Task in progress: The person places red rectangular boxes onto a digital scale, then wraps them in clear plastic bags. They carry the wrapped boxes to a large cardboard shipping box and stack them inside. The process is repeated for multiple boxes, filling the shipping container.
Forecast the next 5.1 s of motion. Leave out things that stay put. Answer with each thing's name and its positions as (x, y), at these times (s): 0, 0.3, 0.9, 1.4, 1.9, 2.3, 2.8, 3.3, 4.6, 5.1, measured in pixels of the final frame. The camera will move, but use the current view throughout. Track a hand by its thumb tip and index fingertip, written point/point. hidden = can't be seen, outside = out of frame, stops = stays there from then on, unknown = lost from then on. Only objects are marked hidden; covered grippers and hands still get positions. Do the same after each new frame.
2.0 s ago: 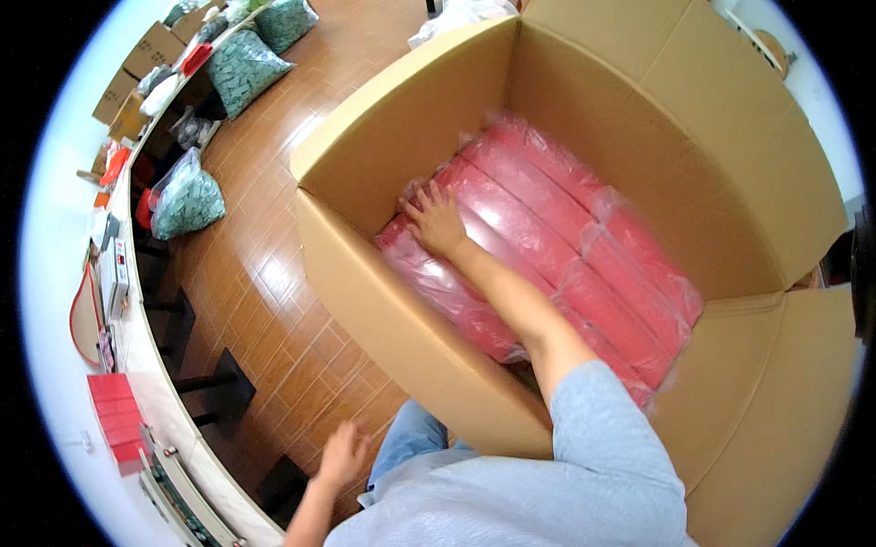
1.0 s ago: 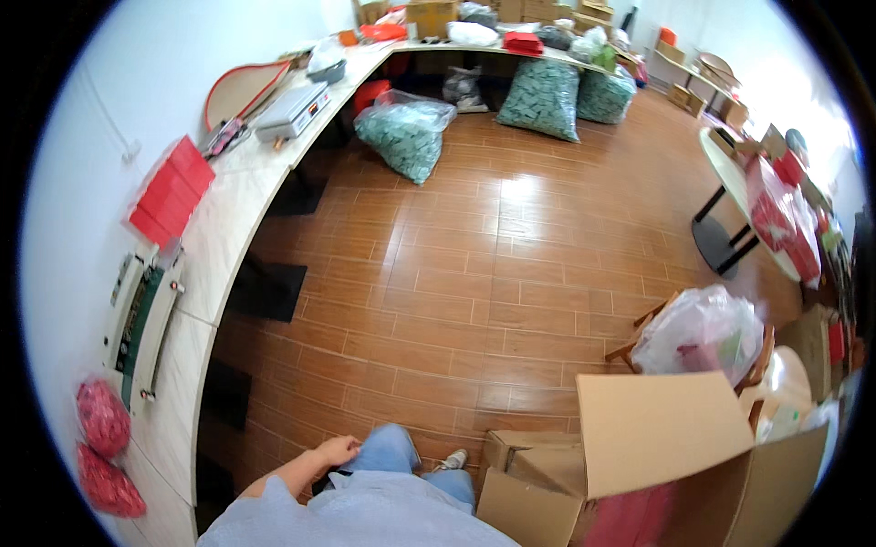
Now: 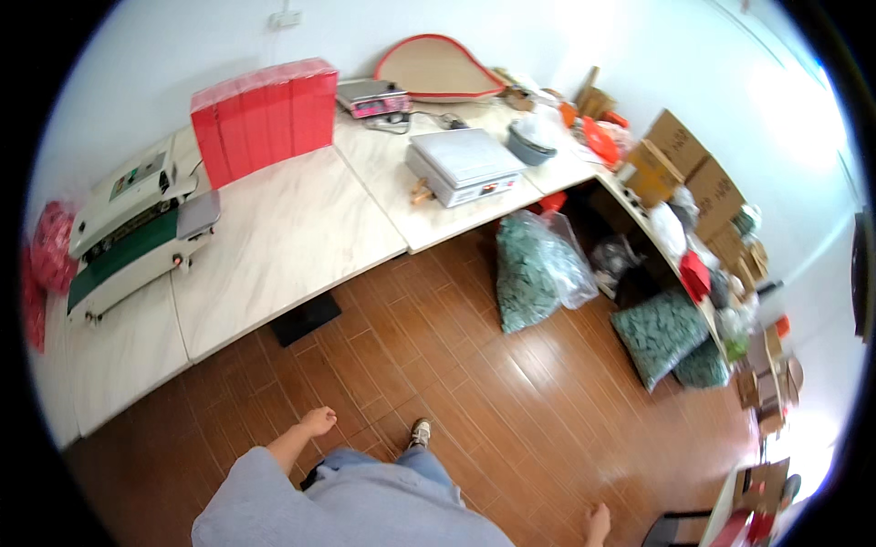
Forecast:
red shrink-wrapped rectangular box: (208, 139) (208, 139) (208, 139) (206, 136) (199, 136) (229, 150) (336, 165) (374, 214) (476, 145) (485, 131)
left hand: (333, 419)/(330, 417) (320, 419)/(319, 420) (191, 203)/(181, 203) (210, 134)/(191, 119) (202, 131)/(177, 130) (247, 141)/(218, 151) (412, 167)/(382, 162) (316, 257)/(319, 256) (452, 124)/(441, 133) (468, 113)/(444, 111)
right hand: (586, 510)/(593, 505) (495, 318)/(496, 313) (331, 173)/(331, 173) (349, 215)/(346, 216) (387, 198)/(384, 200) (342, 173)/(338, 174) (341, 147)/(337, 114) (406, 177)/(384, 138) (522, 152)/(513, 138) (527, 116)/(515, 112)

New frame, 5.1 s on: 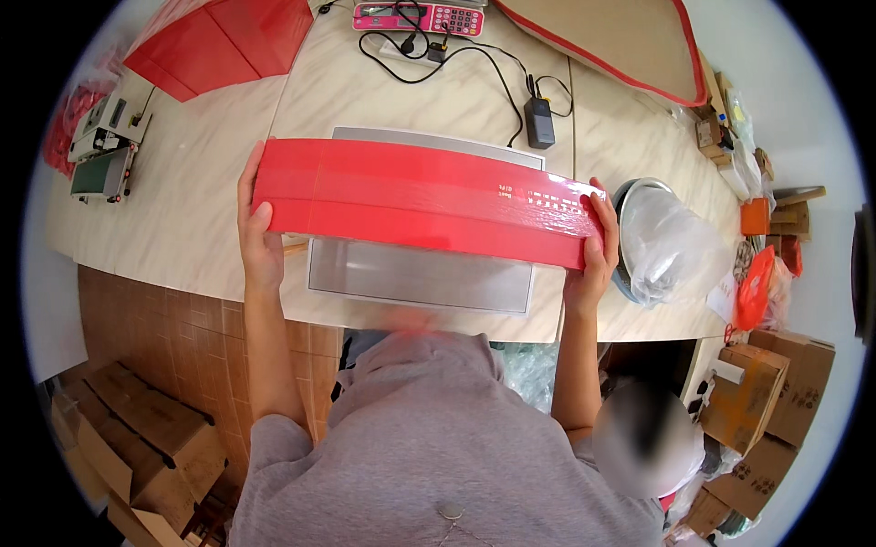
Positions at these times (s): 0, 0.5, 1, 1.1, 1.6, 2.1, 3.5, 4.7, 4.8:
red shrink-wrapped rectangular box: (427, 202) (436, 205) (522, 222) (529, 226) (381, 206) (350, 189) (272, 171) (499, 143) (495, 142)
left hand: (265, 199)/(264, 144) (254, 215)/(262, 162) (339, 220)/(344, 169) (361, 226)/(366, 157) (213, 239)/(227, 191) (171, 215)/(189, 187) (191, 215)/(205, 205) (360, 112)/(358, 42) (360, 111)/(361, 43)
right hand: (593, 238)/(592, 191) (597, 250)/(581, 205) (687, 275)/(669, 242) (693, 284)/(679, 249) (548, 225)/(530, 191) (515, 224)/(493, 177) (403, 196)/(408, 150) (515, 251)/(524, 215) (515, 253)/(521, 217)

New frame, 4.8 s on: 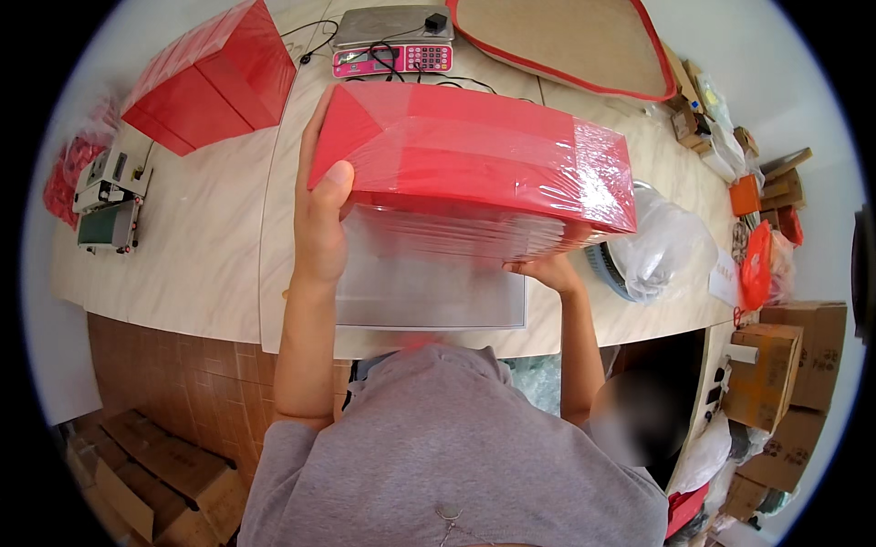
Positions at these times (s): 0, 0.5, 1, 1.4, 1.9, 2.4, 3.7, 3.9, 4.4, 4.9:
red shrink-wrapped rectangular box: (468, 171) (476, 166) (478, 165) (478, 166) (448, 160) (336, 144) (322, 230) (378, 219) (422, 222) (427, 225)
left hand: (344, 162)/(340, 102) (334, 155)/(340, 109) (321, 155)/(339, 116) (321, 153)/(338, 114) (309, 151)/(315, 109) (184, 168)/(208, 140) (290, 261)/(289, 249) (256, 253)/(266, 235) (280, 229)/(281, 198) (282, 227)/(286, 172)
right hand: (506, 271)/(508, 237) (625, 201)/(624, 140) (625, 206)/(613, 148) (630, 207)/(616, 147) (614, 194)/(598, 143) (437, 151)/(449, 103) (421, 245)/(361, 45) (531, 289)/(581, 78) (551, 285)/(594, 191) (570, 274)/(597, 202)

